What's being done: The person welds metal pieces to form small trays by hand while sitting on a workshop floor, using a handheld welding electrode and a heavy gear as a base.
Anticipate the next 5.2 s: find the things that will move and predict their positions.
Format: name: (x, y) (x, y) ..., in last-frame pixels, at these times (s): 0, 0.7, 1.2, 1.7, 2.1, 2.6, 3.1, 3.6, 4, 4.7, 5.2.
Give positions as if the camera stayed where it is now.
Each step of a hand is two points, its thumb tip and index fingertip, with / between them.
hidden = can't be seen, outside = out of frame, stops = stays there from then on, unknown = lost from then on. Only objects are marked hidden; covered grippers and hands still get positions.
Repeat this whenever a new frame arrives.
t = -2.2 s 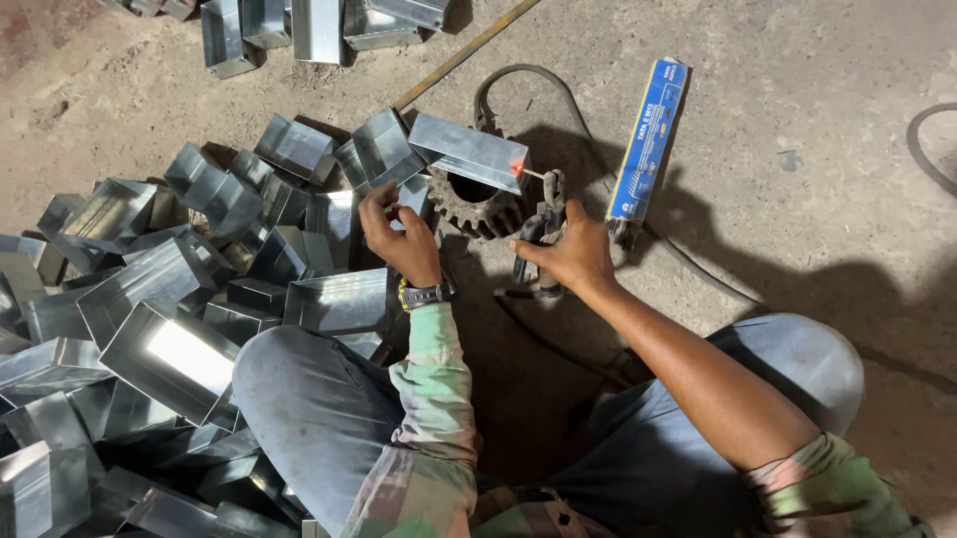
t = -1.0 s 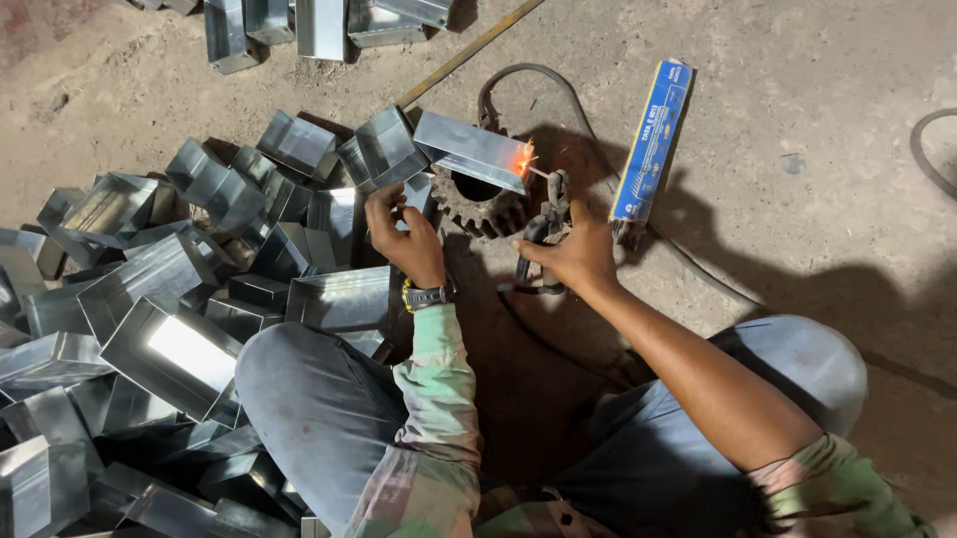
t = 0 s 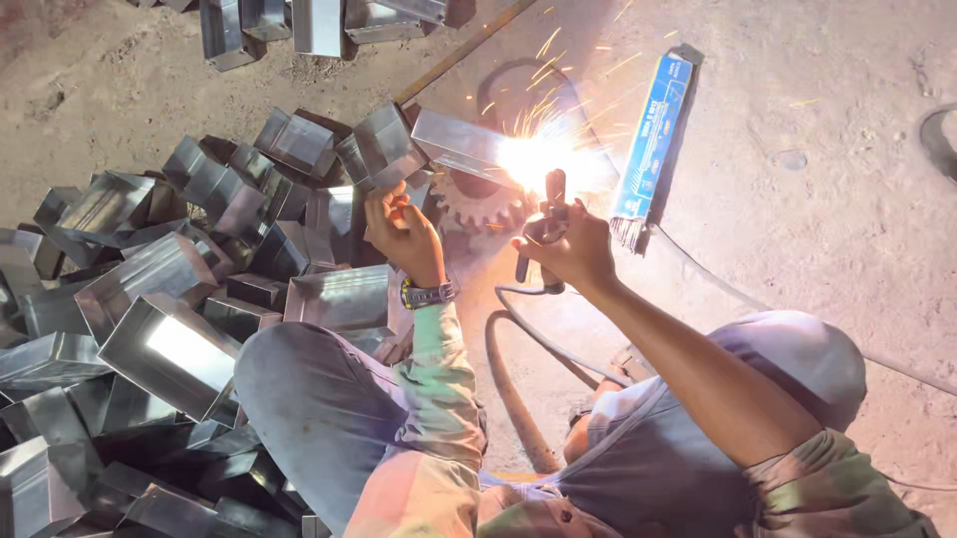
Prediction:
welding electrode holder with rod: (550, 226) (570, 209) (565, 202) (562, 210) (554, 216) (558, 219) (553, 218) (567, 201) (569, 199) (562, 201) (557, 202)
small sheet-metal tray: (470, 149) (468, 145) (473, 151) (478, 172) (475, 170) (475, 170) (475, 170) (475, 166) (466, 164) (471, 144) (477, 147)
left hand: (402, 206)/(400, 183) (433, 144)/(419, 140) (464, 133)/(462, 129) (486, 154)/(485, 148) (400, 171)/(391, 171) (392, 170)/(390, 169) (394, 172)/(391, 171) (485, 185)/(468, 133) (479, 199)/(480, 189) (462, 147)/(462, 148) (459, 149)/(465, 163)
right hand: (516, 242)/(544, 221) (533, 213)/(586, 194) (528, 216)/(584, 195) (528, 225)/(580, 203) (522, 228)/(569, 204) (524, 229)/(569, 206) (519, 229)/(568, 204) (532, 209)/(581, 182) (535, 208)/(585, 190) (531, 216)/(580, 192) (526, 217)/(577, 184)

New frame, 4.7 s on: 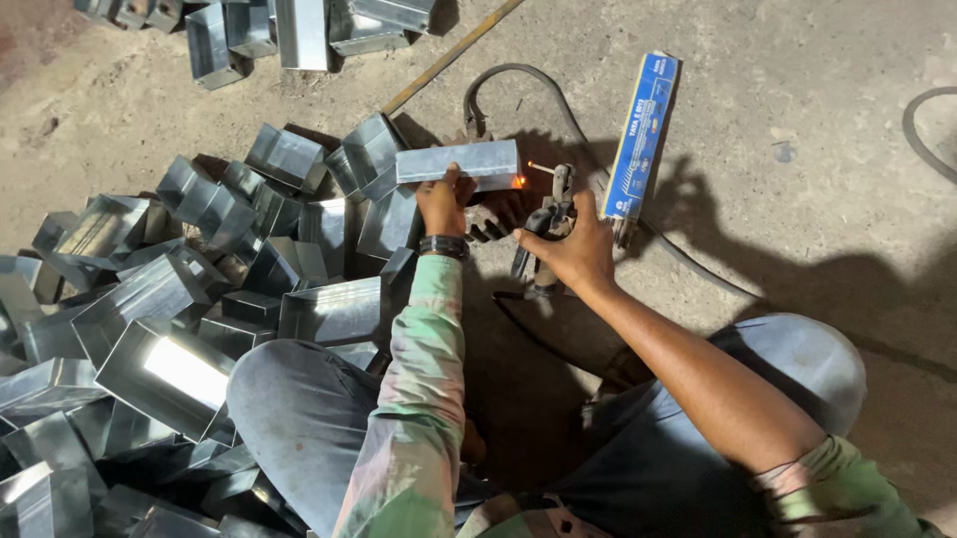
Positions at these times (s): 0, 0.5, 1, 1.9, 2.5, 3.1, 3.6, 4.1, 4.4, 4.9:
welding electrode holder with rod: (550, 220) (545, 221) (548, 222) (543, 219) (550, 207) (538, 219) (535, 223) (535, 228) (534, 228) (571, 201)
small sheet-metal tray: (458, 166) (463, 171) (460, 172) (460, 172) (450, 172) (458, 186) stops
left hand: (450, 167)/(451, 168) (447, 170)/(454, 183) (392, 200)/(390, 206) (393, 206)/(391, 209) (433, 153)/(410, 139) (472, 161)/(469, 152) (386, 189)/(387, 187) (387, 193)/(384, 192) (389, 197)/(386, 189) (468, 195)/(449, 157)
right hand: (520, 236)/(568, 211) (515, 237)/(565, 202) (515, 236)/(561, 204) (515, 235)/(553, 205) (520, 213)/(561, 189) (509, 233)/(553, 203) (504, 236)/(553, 201) (504, 238)/(544, 216) (503, 241)/(543, 209) (539, 198)/(581, 184)

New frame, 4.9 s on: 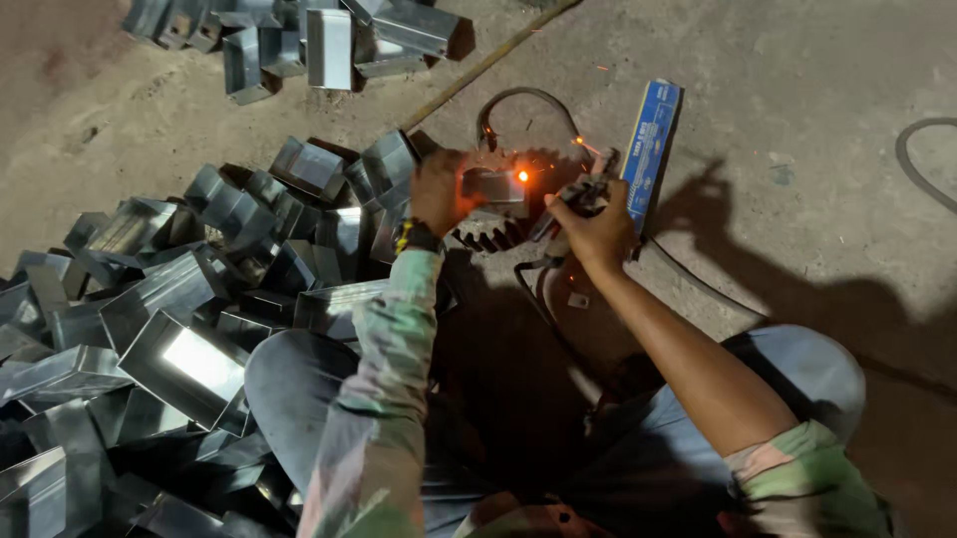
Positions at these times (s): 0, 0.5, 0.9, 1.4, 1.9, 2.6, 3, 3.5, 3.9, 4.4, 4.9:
welding electrode holder with rod: (580, 199) (597, 213) (588, 206) (567, 192) (565, 198) (550, 203) (552, 197) (555, 194) (555, 194) (564, 186) (563, 186)
small sheet-metal tray: (471, 188) (445, 200) hidden hidden hidden hidden hidden hidden hidden hidden hidden
small sheet-metal tray: (386, 167) (386, 167) (386, 167) (386, 167) (379, 160) (474, 152) (482, 146) (482, 146) (482, 146) (482, 146) (468, 147)
left hand: (482, 195)/(465, 158) (438, 199)/(436, 176) (336, 57)/(295, 38) (415, 204)/(400, 173) (403, 159)/(394, 161) (536, 170)/(525, 175) (448, 219)/(440, 211) (429, 212)/(427, 209) (430, 212)/(426, 210) (447, 177)/(444, 180) (456, 139)/(451, 136)
right hand: (549, 195)/(591, 183) (569, 208)/(620, 192) (561, 201)/(609, 193) (543, 191)/(584, 178) (541, 193)/(584, 179) (520, 211)/(566, 181) (523, 205)/(565, 182) (526, 204)/(561, 187) (529, 204)/(562, 181) (536, 198)/(567, 178) (534, 195)/(570, 180)

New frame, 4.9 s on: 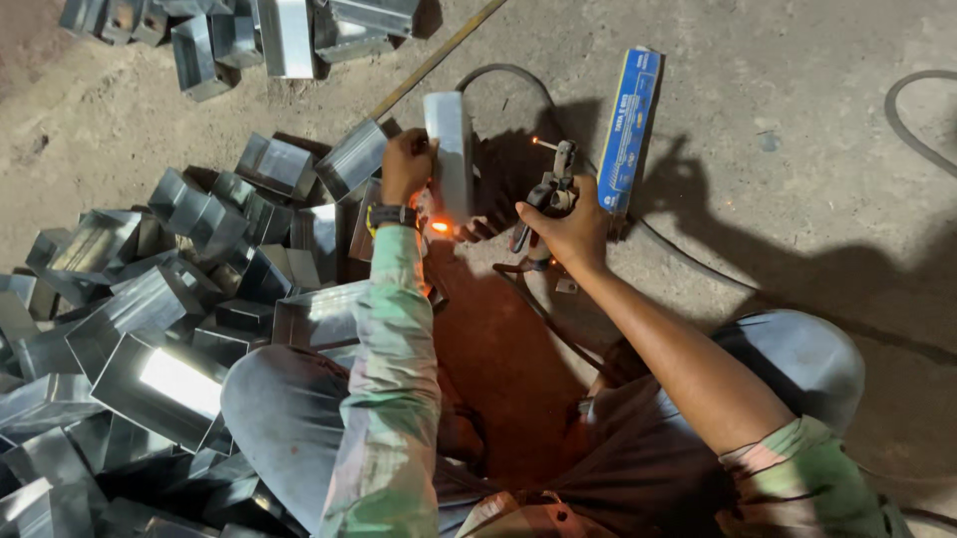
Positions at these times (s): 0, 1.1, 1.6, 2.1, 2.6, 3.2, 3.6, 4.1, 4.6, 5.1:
welding electrode holder with rod: (552, 196) (530, 216) (532, 216) (551, 201) (530, 211) (527, 211) (531, 215) (536, 219) (548, 194) (536, 206)
small sheet-metal tray: (447, 155) (453, 191) (453, 191) (464, 185) (454, 203) (444, 171) (440, 176) (440, 176) (450, 158) (462, 181)
left hand: (435, 142)/(429, 139) (380, 164)/(378, 166) (390, 162)/(387, 161) (463, 217)/(453, 192) (428, 177)/(435, 182) (417, 180)/(419, 193) (377, 207)/(380, 212) (407, 191)/(403, 196) (442, 147)/(431, 153) (467, 164)/(458, 159)
right hand: (521, 207)/(559, 188) (503, 232)/(541, 209) (502, 231)/(536, 199) (522, 211)/(556, 187) (504, 227)/(533, 199) (501, 229)/(532, 198) (501, 229)/(528, 201) (512, 223)/(532, 202) (520, 209)/(558, 187) (507, 223)/(554, 195)

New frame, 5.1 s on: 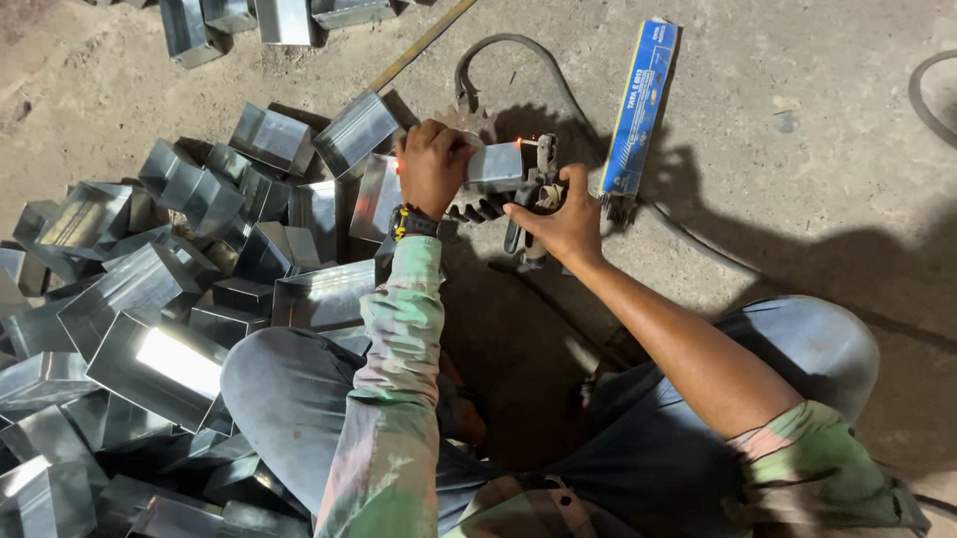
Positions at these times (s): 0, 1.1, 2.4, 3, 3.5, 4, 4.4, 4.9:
welding electrode holder with rod: (540, 191) (538, 201) (574, 192) (561, 189) (557, 188) (539, 194) (538, 195) (529, 198)
small sheet-metal tray: (325, 296) (325, 296) (325, 296) (325, 296) (325, 296) (285, 252) (439, 151) (450, 142)
left hand: (469, 148)/(459, 142) (411, 134)/(400, 134) (324, 73)/(305, 51) (428, 240)/(416, 237) (372, 220)/(340, 225) (332, 231)/(310, 239) (453, 150)/(438, 148) (405, 179)/(390, 183)
right hand: (510, 209)/(559, 179) (507, 215)/(552, 187) (540, 191)/(592, 183) (534, 189)/(590, 175) (530, 191)/(585, 178) (514, 197)/(562, 178) (511, 204)/(556, 182) (502, 212)/(544, 183)

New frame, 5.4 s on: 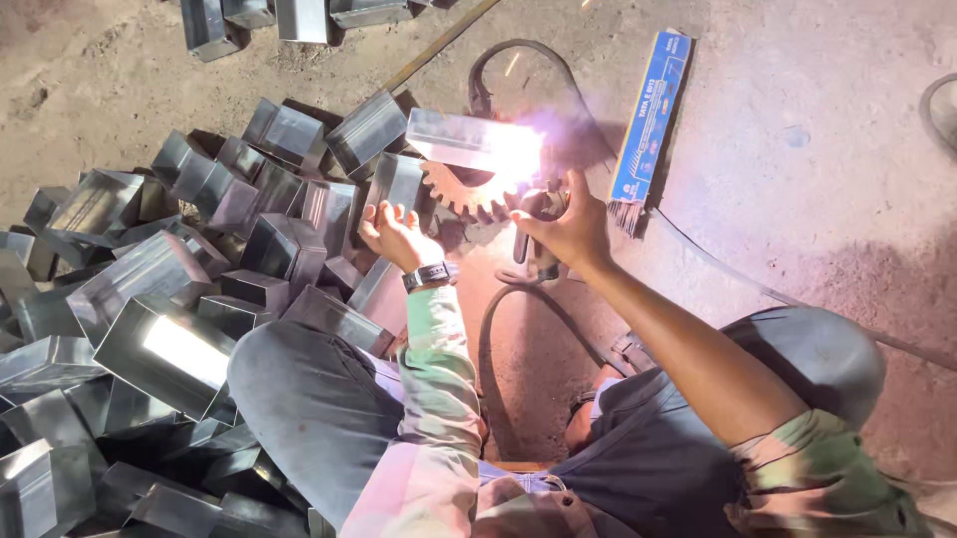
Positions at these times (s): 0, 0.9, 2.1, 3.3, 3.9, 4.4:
welding electrode holder with rod: (544, 205) (548, 192) (542, 198) (555, 194) stops
left hand: (383, 205)/(370, 206) (452, 132)/(453, 140) (461, 131)/(458, 149) (461, 128)/(459, 139) (460, 128)/(459, 139) (456, 126)/(455, 132)
right hand: (516, 219)/(552, 184) (519, 210)/(563, 184) (520, 212)/(563, 180) (526, 207)/(569, 182) (524, 207)/(564, 185) (528, 201)/(573, 177)

